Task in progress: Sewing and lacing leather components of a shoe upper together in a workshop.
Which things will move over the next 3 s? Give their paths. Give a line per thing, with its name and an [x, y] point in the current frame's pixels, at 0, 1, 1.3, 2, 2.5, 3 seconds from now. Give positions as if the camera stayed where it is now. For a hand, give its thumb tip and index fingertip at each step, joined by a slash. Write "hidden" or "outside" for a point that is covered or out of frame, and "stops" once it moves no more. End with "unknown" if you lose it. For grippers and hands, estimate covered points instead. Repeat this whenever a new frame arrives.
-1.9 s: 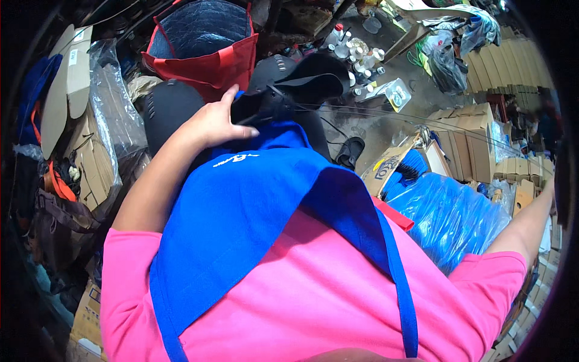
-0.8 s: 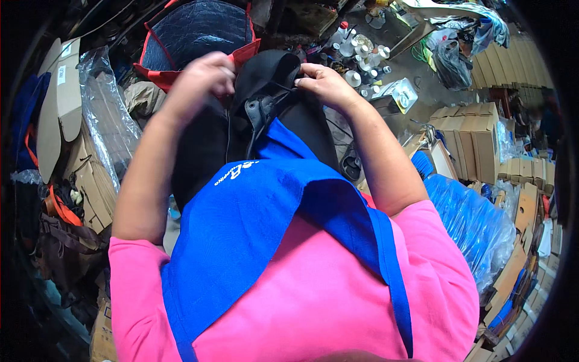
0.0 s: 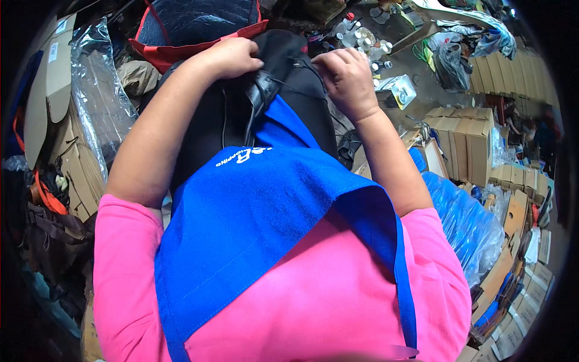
black leather shoe upper: [271, 72] [262, 70] [262, 69] [282, 83] [265, 79] [266, 81]
left hand: [259, 67]/[251, 56] [252, 51]/[267, 46] [257, 56]/[264, 50] [283, 131]/[288, 71] [266, 137]/[263, 73] [248, 88]/[267, 71]
right hand: [317, 68]/[321, 63] [285, 63]/[293, 47] [283, 75]/[303, 80] [296, 91]/[306, 90] [277, 78]/[287, 83] [283, 94]/[291, 73]

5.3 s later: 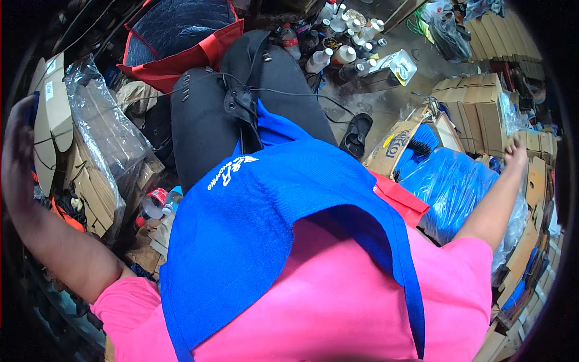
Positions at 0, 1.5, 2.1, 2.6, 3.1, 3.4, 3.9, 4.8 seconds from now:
sewing needle with thread: hidden [294, 107] [259, 47] [266, 70] [256, 84] stops
left hand: [37, 98]/[46, 93] [273, 146]/[269, 140] [252, 114]/[243, 91] [244, 73]/[253, 52] [244, 78]/[255, 68] [239, 77]/[261, 72] [237, 74]/[259, 71] [242, 87]/[254, 71]
right hand: [514, 129]/[512, 126] [307, 104]/[306, 96] [259, 68]/[270, 43] [276, 70]/[276, 68] [268, 86]/[267, 84] [269, 85]/[270, 83] [265, 81]/[266, 77] [271, 87]/[259, 80]

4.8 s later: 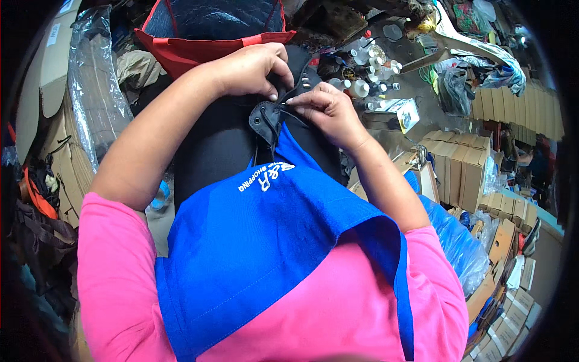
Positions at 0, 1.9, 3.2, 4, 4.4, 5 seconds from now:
left hand: [270, 104]/[287, 92] [172, 83]/[183, 67] [242, 104]/[264, 98] [257, 99]/[273, 96] [251, 102]/[261, 91] [247, 103]/[246, 95]
right hand: [299, 114]/[290, 104] [299, 129]/[286, 110] [304, 112]/[287, 106] [299, 115]/[285, 106] [292, 116]/[288, 99] [305, 114]/[310, 108]

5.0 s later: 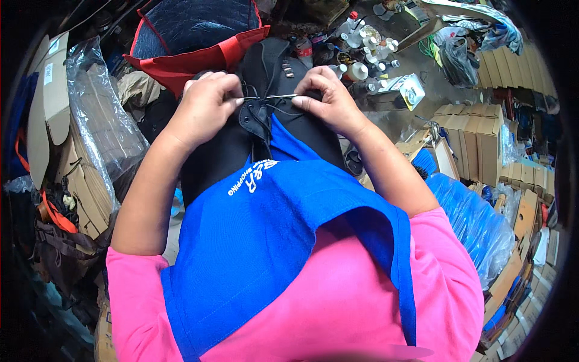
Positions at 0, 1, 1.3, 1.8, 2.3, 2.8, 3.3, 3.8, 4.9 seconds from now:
black leather shoe upper: [259, 93] [259, 89] [258, 93] [255, 99] [261, 94] [257, 98] [241, 104] [255, 94] [263, 99]
left hand: [235, 102]/[233, 94] [236, 100]/[242, 97] [124, 110]/[127, 106] [132, 116]/[131, 113] unknown
right hand: [294, 103]/[299, 97] [293, 95]/[282, 92] [386, 93]/[380, 86] [390, 81]/[376, 85] [445, 125]/[452, 110] [295, 105]/[301, 116] [283, 128]/[282, 122] [332, 96]/[336, 101] [290, 92]/[287, 85]

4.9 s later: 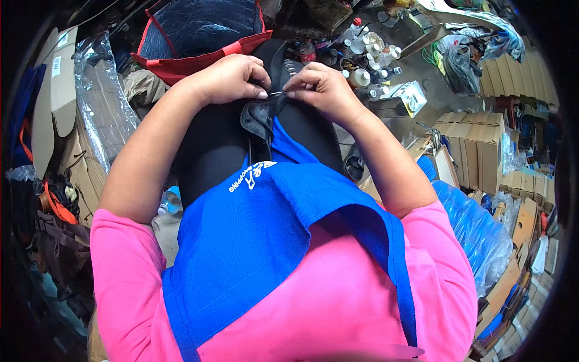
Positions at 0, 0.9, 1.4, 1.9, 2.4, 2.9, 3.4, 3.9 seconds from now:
black leather shoe upper: [265, 101] [263, 98] [263, 100] [261, 100] [258, 97] [253, 100] stops
left hand: [261, 98]/[262, 87] [263, 97]/[270, 92] [256, 101]/[278, 97] [260, 82]/[262, 79] [227, 109]/[231, 90] [177, 109]/[167, 115] [181, 92]/[167, 105] [180, 91]/[168, 103]
right hand: [291, 95]/[288, 88] [284, 111]/[280, 106] [290, 113]/[282, 109] [279, 102]/[282, 101] [286, 108]/[286, 99] [284, 116]/[286, 101] [275, 126]/[282, 106] [338, 95]/[339, 85]

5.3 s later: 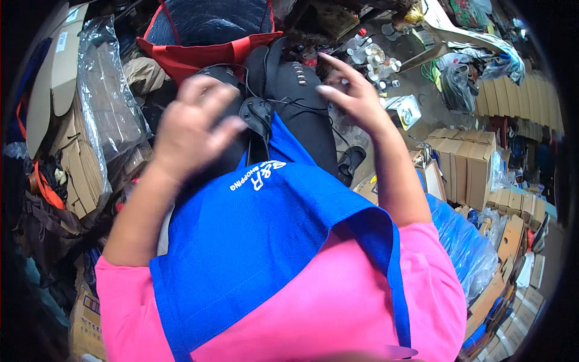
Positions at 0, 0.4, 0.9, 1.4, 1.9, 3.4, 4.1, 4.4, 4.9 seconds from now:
black leather shoe upper: [261, 97] [275, 91] [279, 101] [277, 95] [265, 99] [277, 98] stops
left hand: [230, 118]/[221, 85] [268, 140]/[263, 99] [262, 154]/[273, 117] [259, 87]/[255, 76] [274, 81]/[278, 65] [280, 88]/[292, 85] [271, 92]/[290, 85] [273, 94]/[296, 86] [271, 91]/[295, 73]
right hand: [323, 96]/[326, 61] [292, 82]/[308, 68] [295, 109]/[307, 99] [286, 99]/[295, 96] [278, 93]/[290, 83] [313, 107]/[305, 100] [306, 105]/[296, 98] [309, 105]/[298, 97] [291, 102]/[289, 95]

